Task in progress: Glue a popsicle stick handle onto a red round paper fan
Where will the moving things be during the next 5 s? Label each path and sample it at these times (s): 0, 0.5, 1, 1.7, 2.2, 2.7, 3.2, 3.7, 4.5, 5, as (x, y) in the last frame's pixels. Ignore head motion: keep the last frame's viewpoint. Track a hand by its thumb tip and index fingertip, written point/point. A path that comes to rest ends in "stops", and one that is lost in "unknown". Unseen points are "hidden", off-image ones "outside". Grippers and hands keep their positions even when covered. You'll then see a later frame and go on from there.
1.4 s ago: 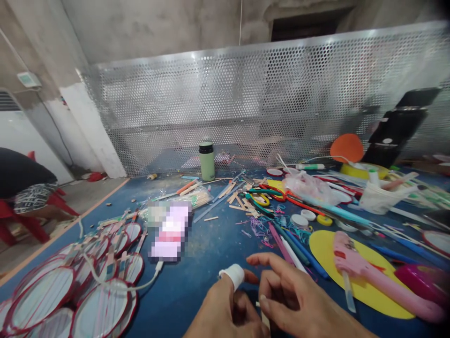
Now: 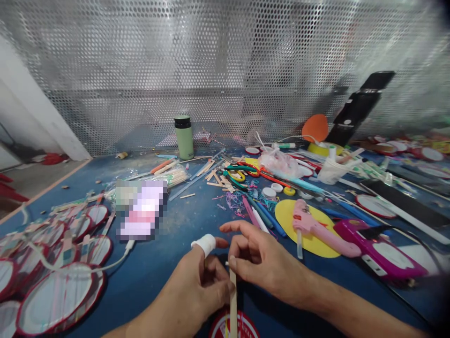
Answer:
wooden popsicle stick: (233, 300) (233, 299) (233, 300) (233, 300) (233, 302) (233, 302) (234, 301) (239, 288) (244, 273) (243, 271)
red round paper fan: (236, 329) (235, 325) (235, 328) (235, 327) (236, 332) (236, 334) (237, 337) (240, 331) (247, 295) (246, 292)
left hand: (236, 285)/(229, 249) (235, 285)/(229, 249) (239, 285)/(230, 250) (238, 287)/(230, 250) (238, 285)/(228, 249) (236, 286)/(230, 251) (236, 276)/(229, 250) (233, 265)/(230, 249) (230, 293)/(233, 256) (232, 294)/(234, 255)
right hand: (229, 266)/(219, 234) (228, 264)/(220, 235) (229, 266)/(220, 235) (227, 264)/(219, 234) (229, 265)/(220, 235) (229, 266)/(220, 235) (228, 262)/(221, 232) (234, 246)/(229, 222) (237, 235)/(234, 214) (237, 235)/(233, 215)

